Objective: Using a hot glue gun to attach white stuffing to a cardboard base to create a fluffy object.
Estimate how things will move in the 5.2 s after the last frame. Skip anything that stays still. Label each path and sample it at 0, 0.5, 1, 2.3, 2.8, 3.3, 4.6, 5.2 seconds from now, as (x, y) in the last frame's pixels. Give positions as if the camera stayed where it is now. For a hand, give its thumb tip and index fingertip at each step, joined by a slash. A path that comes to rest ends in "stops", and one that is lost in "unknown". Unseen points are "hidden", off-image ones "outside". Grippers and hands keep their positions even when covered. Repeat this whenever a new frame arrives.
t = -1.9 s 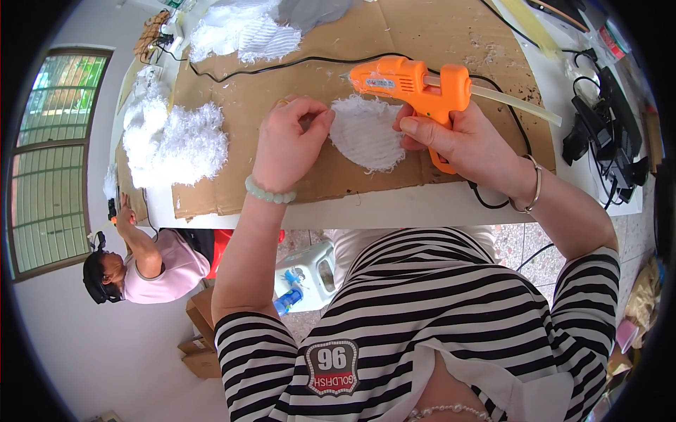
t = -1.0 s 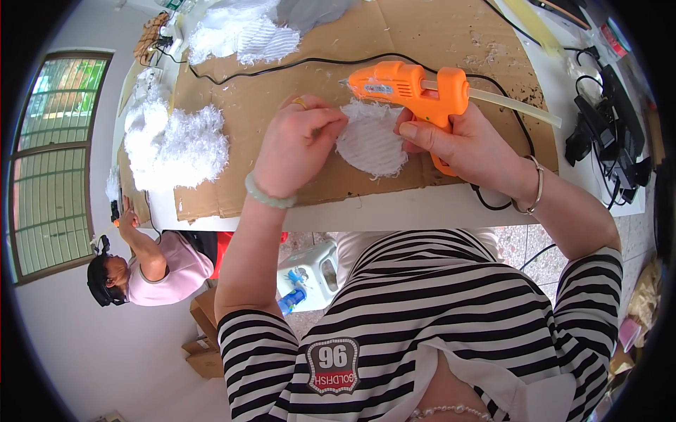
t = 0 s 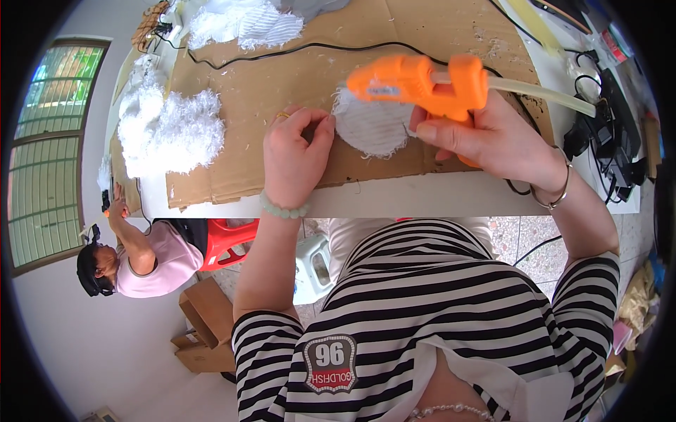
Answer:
orange hot glue gun: (428, 87) (410, 106) (410, 104) (422, 115) (441, 123) (455, 66) (456, 69) (436, 96)
fluffy white fabric piece: (373, 123) (370, 127) (369, 129) (365, 117) (372, 116) (385, 119) (395, 115) (387, 121)
left hand: (328, 123)/(326, 124) (329, 118)/(326, 119) (332, 120)/(331, 122) (332, 120)/(331, 120) (332, 119)/(330, 121) (354, 120)/(355, 113) (329, 134)/(349, 118) (333, 125)/(338, 114)
right hand: (423, 124)/(414, 113) (410, 147)/(416, 141) (412, 143)/(415, 131) (426, 153)/(436, 139) (446, 161)/(446, 149) (452, 87)/(443, 113) (450, 88)/(439, 110) (430, 125)/(426, 124)

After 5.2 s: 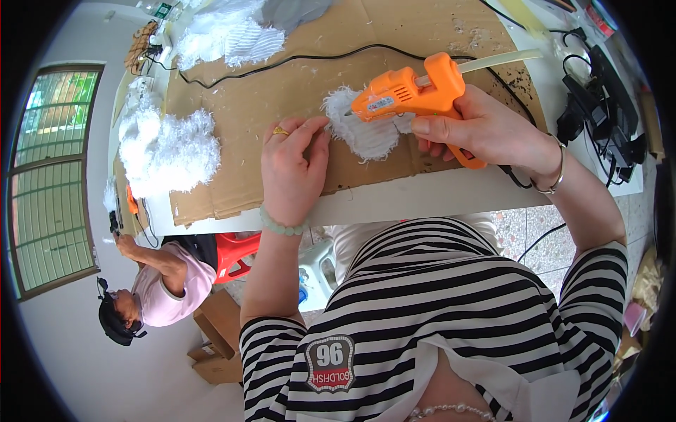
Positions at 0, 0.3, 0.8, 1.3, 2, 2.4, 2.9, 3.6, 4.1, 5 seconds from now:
orange hot glue gun: (417, 96) (404, 96) (417, 88) (430, 42) (416, 53) (418, 51) (453, 103) (431, 115) (441, 114) (456, 109)
fluffy white fabric piece: (370, 127) (367, 132) (368, 129) (373, 120) (373, 118) (371, 120) (371, 120) (367, 115) (373, 113) (376, 113)
left hand: (321, 135)/(325, 124) (327, 130)/(329, 121) (329, 122)/(330, 120) (334, 168)/(335, 155) (342, 140)/(336, 118) (330, 158)/(328, 149) (350, 166)/(359, 155) (356, 160)/(355, 138) (355, 152)/(361, 137) (375, 159)/(365, 138)
right hand: (413, 126)/(411, 125) (397, 128)/(406, 133) (413, 119)/(431, 133) (434, 53)/(419, 92) (408, 67)/(399, 95) (412, 69)/(401, 93) (454, 133)/(439, 106) (432, 147)/(428, 136) (445, 149)/(446, 143) (458, 141)/(466, 131)

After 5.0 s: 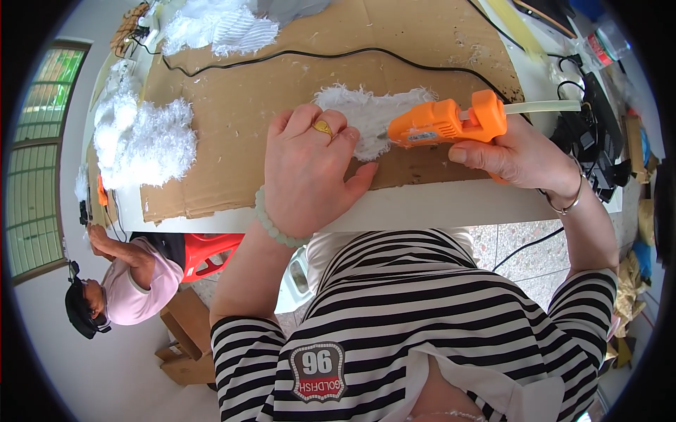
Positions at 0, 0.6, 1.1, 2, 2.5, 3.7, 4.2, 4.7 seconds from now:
orange hot glue gun: (452, 122) (467, 108) (451, 46) (450, 55) (448, 55) (444, 55) stops
fluffy white fabric piece: (369, 118) (369, 118) (384, 116) (373, 116) (366, 111) (367, 116) stops
left hand: (361, 166)/(353, 143) (365, 164)/(353, 140) (369, 158)/(368, 134) (342, 154)/(349, 137) (386, 190)/(381, 135) (328, 163)/(310, 129) (325, 152)/(313, 123) (327, 121)/(329, 106)
right hand: (452, 155)/(458, 145) (459, 144)/(460, 129) (451, 41)/(415, 62) (440, 50)/(412, 79) (440, 51)/(412, 82) stops

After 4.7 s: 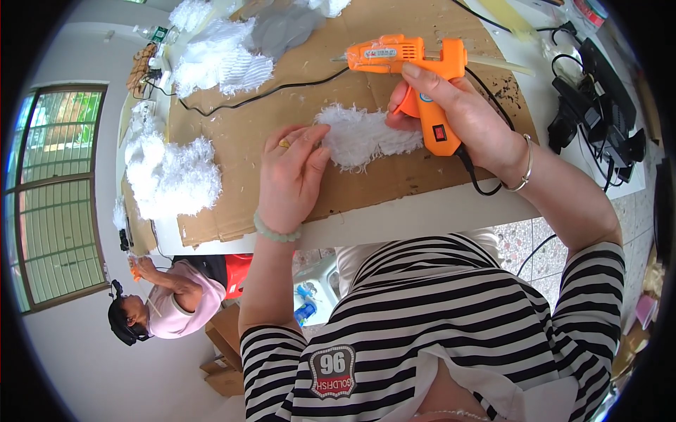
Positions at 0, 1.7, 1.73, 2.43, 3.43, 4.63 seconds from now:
orange hot glue gun: (415, 62) (452, 124) (451, 124) (465, 125) (466, 126) (486, 109)
fluffy white fabric piece: (362, 136) (377, 127) (377, 127) (381, 129) stops
left hand: (325, 147)/(326, 132) (380, 167)/(368, 133) (379, 166)/(368, 133) (377, 162)/(369, 135) stops
right hand: (409, 64)/(395, 99) (455, 162)/(454, 139) (454, 161)/(454, 139) (466, 159)/(467, 137) (469, 163)/(475, 136) (487, 143)/(494, 122)

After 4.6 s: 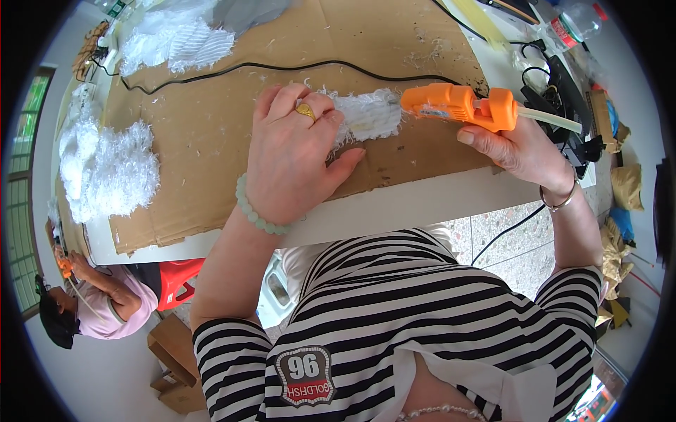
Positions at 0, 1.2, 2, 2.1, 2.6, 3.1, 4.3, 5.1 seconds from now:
orange hot glue gun: (462, 107) (461, 119) (463, 118) (463, 116) (459, 125) (493, 66) (461, 47) (466, 45)
fluffy white fabric piece: (356, 116) (356, 115) (356, 116) (356, 117) (357, 116) (356, 117) (344, 106) (336, 99)
left hand: (348, 151)/(339, 123) (348, 152)/(339, 123) (347, 152)/(338, 123) (347, 152)/(338, 123) (348, 152)/(338, 124) (347, 150)/(338, 121) (321, 104)/(328, 84) (339, 98)/(341, 79)
right hand: (462, 138)/(465, 119) (462, 154)/(466, 137) (465, 153)/(463, 130) (464, 151)/(464, 127) (461, 160)/(463, 139) (498, 80)/(477, 108) (458, 37)/(429, 69) (461, 34)/(434, 68)

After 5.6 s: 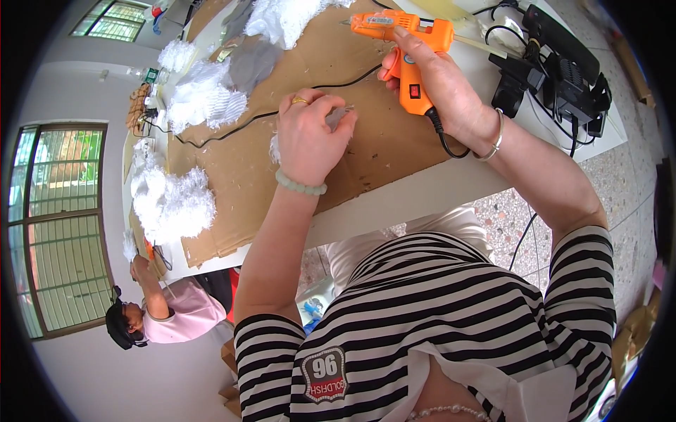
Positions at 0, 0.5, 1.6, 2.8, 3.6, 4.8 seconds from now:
orange hot glue gun: (410, 36) (410, 37) (408, 39) (404, 38) (407, 41) (419, 24)
fluffy white fabric piece: (317, 129) (330, 133) (317, 136) (306, 142) (325, 159) (353, 151)
left hand: (343, 113)/(339, 110) (331, 122)/(338, 116) (305, 146)/(330, 131) (280, 172)/(307, 152) (270, 147)/(273, 131) (318, 137)/(313, 117)
right hand: (400, 28)/(385, 60) (399, 30)/(384, 59) (398, 32)/(386, 66) (397, 33)/(387, 68) (403, 34)/(391, 62) (430, 11)/(415, 33)

